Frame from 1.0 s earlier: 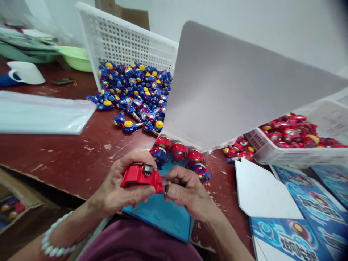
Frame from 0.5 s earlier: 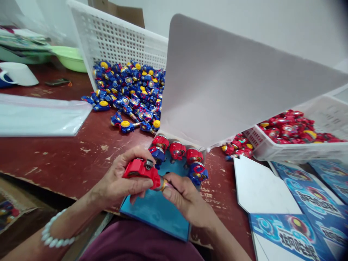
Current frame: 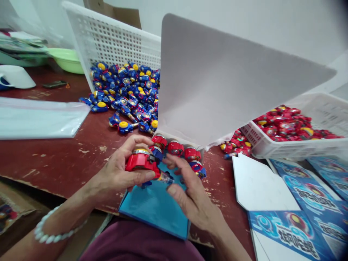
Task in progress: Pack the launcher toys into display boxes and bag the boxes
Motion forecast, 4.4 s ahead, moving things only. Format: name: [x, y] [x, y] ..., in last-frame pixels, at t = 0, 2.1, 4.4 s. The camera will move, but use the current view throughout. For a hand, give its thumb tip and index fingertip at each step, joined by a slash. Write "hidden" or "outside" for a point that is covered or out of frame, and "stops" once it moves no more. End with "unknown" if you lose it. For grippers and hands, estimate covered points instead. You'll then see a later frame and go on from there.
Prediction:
red launcher toy: [142, 162] [173, 166] [173, 166]
blue launcher toy: [145, 183] [144, 172] [144, 172]
blue launcher toy: [125, 127] [121, 150] [119, 198]
left hand: [157, 174]/[154, 147] [124, 157]/[130, 153] [128, 207]/[116, 183]
right hand: [163, 192]/[169, 155] [217, 149]/[221, 144] unknown

